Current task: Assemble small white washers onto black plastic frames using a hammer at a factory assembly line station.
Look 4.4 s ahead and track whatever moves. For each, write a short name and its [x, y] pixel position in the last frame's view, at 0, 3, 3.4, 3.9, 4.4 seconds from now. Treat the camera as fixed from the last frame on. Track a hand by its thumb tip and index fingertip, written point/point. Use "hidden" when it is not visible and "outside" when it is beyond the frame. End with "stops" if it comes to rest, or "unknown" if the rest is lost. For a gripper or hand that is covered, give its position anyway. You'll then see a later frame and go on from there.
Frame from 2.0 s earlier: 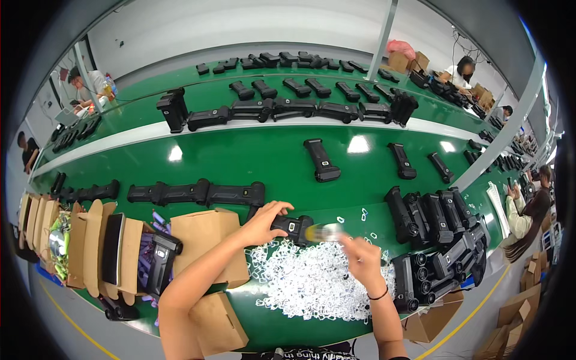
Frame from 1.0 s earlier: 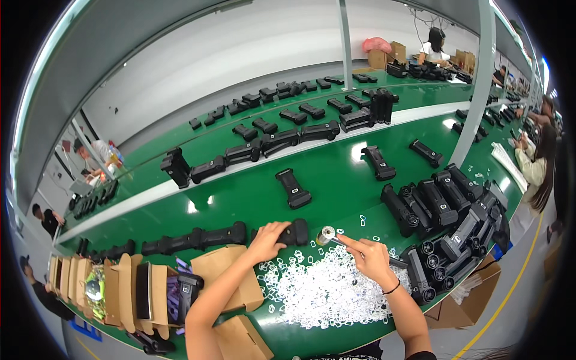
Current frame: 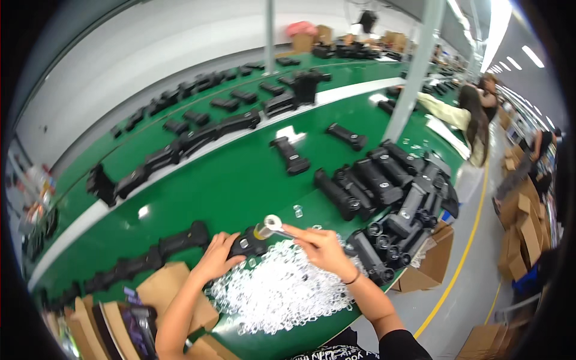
small hammer with yellow tip: [292, 236] [293, 241] [289, 243] [309, 254] [295, 256]
black plastic frame: [241, 246] [160, 269] stops
black plastic frame: [291, 155] [291, 155] [198, 231] [171, 241] [171, 241]
left hand: [242, 262]/[237, 235] [228, 241]/[224, 240] [201, 241]/[206, 219] [389, 203]/[396, 201] [350, 196]/[373, 176]
right hand: [295, 242]/[285, 226] [291, 242]/[279, 230] [286, 247]/[275, 232] [287, 252]/[285, 246] [284, 261]/[267, 243]

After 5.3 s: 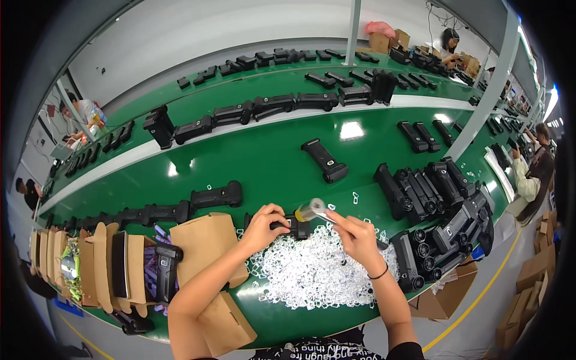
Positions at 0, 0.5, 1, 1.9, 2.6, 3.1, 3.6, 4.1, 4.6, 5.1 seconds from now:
small hammer with yellow tip: [335, 220] [342, 221] [348, 221] [342, 222] [344, 230] [341, 235] [354, 232] [361, 232] [349, 236] [355, 232]
black plastic frame: [324, 160] [324, 160] [304, 166] [299, 218] [187, 197] stops
black plastic frame: [281, 226] [275, 219] [231, 200] stops
black plastic frame: [392, 190] [392, 190] [392, 190] [392, 190] [392, 190] [379, 198] [303, 227] [297, 229] stops
left hand: [287, 232]/[286, 225] [276, 231]/[284, 208] [296, 173]/[312, 164] [304, 217]/[303, 214] [294, 178]/[307, 160] [358, 194]/[371, 187] [296, 234]/[297, 217] [296, 237]/[301, 232] [309, 234]/[307, 232] [291, 238]/[308, 218]
right hand: [335, 228]/[326, 212] [343, 225]/[335, 210] [345, 226]/[340, 209] [340, 223]/[336, 205] [344, 234]/[336, 214] [342, 242]/[332, 221] [351, 239]/[340, 227] [362, 241]/[356, 224] [354, 243]/[347, 228] [357, 238]/[352, 224]

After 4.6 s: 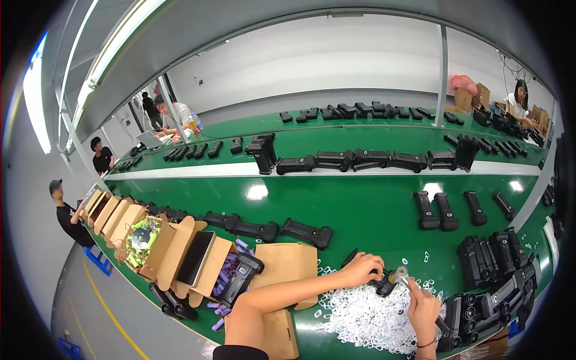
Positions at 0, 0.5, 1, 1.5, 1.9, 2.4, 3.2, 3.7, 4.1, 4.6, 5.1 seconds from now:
small hammer with yellow tip: [412, 288] [418, 285] [415, 292] [410, 299] [417, 290] [405, 288] [402, 284] [404, 288] [416, 283] [403, 280] [408, 269]
black plastic frame: [371, 274] [374, 273] [228, 224] stops
black plastic frame: [295, 164] [295, 164] [295, 164] [292, 165] [362, 235] [363, 261] [375, 253] [281, 230] stops
black plastic frame: [426, 210] [426, 210] [426, 210] [426, 210] [426, 210] [426, 210] [426, 210] [426, 210] [357, 210] [356, 256] [358, 261]
left hand: [377, 281]/[376, 278] [360, 280]/[381, 266] [300, 196]/[306, 179] [290, 173]/[296, 155] [354, 249]/[372, 234] [363, 276]/[368, 267] [349, 266]/[361, 248] [337, 211]/[352, 202] [355, 224]/[360, 204] [362, 269]/[365, 259] [365, 251]/[363, 249]
right hand: [414, 295]/[413, 280] [418, 292]/[418, 278] [413, 294]/[414, 280] [408, 306]/[406, 291] [418, 298]/[417, 283] [405, 294]/[399, 277] [397, 289]/[396, 271] [401, 292]/[399, 275] [414, 288]/[413, 271] [407, 289]/[402, 276] [406, 272]/[405, 257]

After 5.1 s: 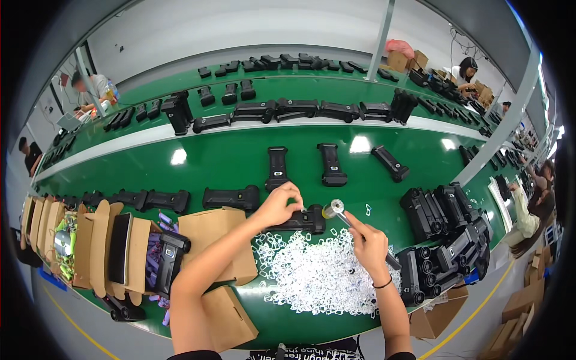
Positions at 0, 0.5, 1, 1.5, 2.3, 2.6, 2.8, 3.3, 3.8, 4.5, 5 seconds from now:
small hammer with yellow tip: [353, 226] [360, 235] [358, 238] [372, 238] [358, 234] [358, 235] [360, 236] [361, 234] [365, 237] [360, 232] [356, 237]
black plastic frame: [295, 220] [285, 186] [265, 191] stops
black plastic frame: [277, 168] [277, 168] [248, 164] [305, 221] [327, 222] [335, 223] [341, 224] [310, 184] [269, 194] stops
black plastic frame: [331, 165] [331, 165] [331, 165] [331, 165] [331, 165] [331, 165] [331, 165] [331, 165] [267, 156] [299, 223] [302, 223]
left hand: [301, 209]/[298, 207] [287, 196]/[292, 178] [247, 164]/[256, 161] [293, 236]/[295, 210] [301, 223]/[303, 219] [300, 223]/[301, 221] [286, 246]/[298, 237] [272, 193]/[280, 177] [261, 169]/[270, 152] [301, 234]/[302, 224] [302, 233]/[299, 229]
right hand: [351, 229]/[348, 213] [359, 239]/[358, 223] [354, 241]/[353, 225] [367, 240]/[369, 224] [355, 237]/[350, 220] [357, 239]/[351, 221] [359, 240]/[354, 222] [359, 240]/[354, 222] [362, 240]/[358, 224] [352, 236]/[350, 219] [354, 239]/[349, 223]

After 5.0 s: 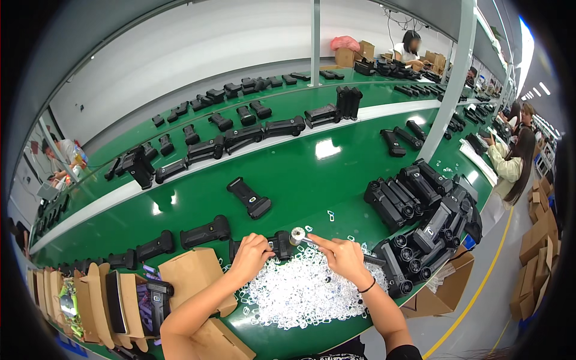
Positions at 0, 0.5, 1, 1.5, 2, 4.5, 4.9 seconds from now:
small hammer with yellow tip: [322, 246] [325, 245] [324, 243] [332, 244] [322, 249] [308, 263] [308, 263]
black plastic frame: [249, 197] [249, 197] [225, 196] [251, 220] [261, 248] [193, 218] [193, 218]
black plastic frame: hidden hidden hidden hidden hidden [263, 181] [322, 99]
left hand: [272, 255]/[268, 251] [260, 239]/[258, 236] [224, 217]/[231, 196] [253, 235]/[254, 210] [272, 257]/[271, 245] outside [196, 268]/[187, 248]
right hand: [322, 248]/[311, 234] [324, 248]/[313, 234] [327, 247]/[315, 232] [331, 247]/[322, 233] [326, 253]/[311, 242] [269, 189]/[273, 153] [322, 94]/[331, 82]

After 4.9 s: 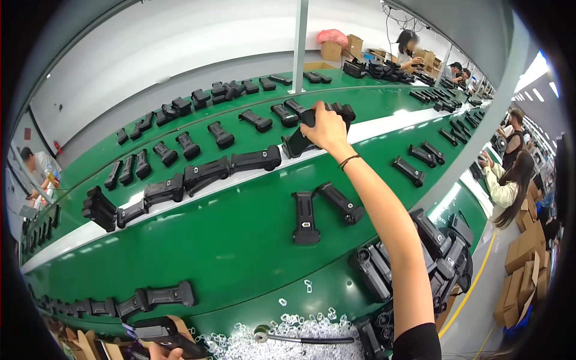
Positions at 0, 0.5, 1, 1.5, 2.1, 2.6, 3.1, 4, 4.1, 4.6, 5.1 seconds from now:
black plastic frame: [303, 135] [291, 146] [285, 142] [282, 138] stops
black plastic frame: [169, 337] [183, 335] [184, 326] [189, 327] [187, 327] [181, 329] [143, 248] [134, 211] [134, 211] [132, 211] [96, 217]
black plastic frame: [256, 160] [256, 160] [256, 160] [259, 181] [255, 159] stops
left hand: [176, 350]/[162, 328] [190, 346]/[179, 335] [192, 335]/[182, 324] [197, 332]/[182, 326] [196, 335]/[185, 330] [187, 334]/[175, 329] [148, 247]/[150, 249] [134, 228]/[135, 226] [134, 227]/[134, 225] [137, 231]/[137, 228] [173, 247]/[179, 231]
right hand: [304, 128]/[318, 110] [289, 139]/[298, 124] [280, 136]/[288, 122] [272, 191]/[264, 173] [263, 163]/[260, 153] [263, 161]/[258, 155] [163, 258]/[148, 230] [145, 213]/[140, 204] [146, 214]/[140, 202] [144, 217]/[139, 202] [125, 221]/[120, 217]

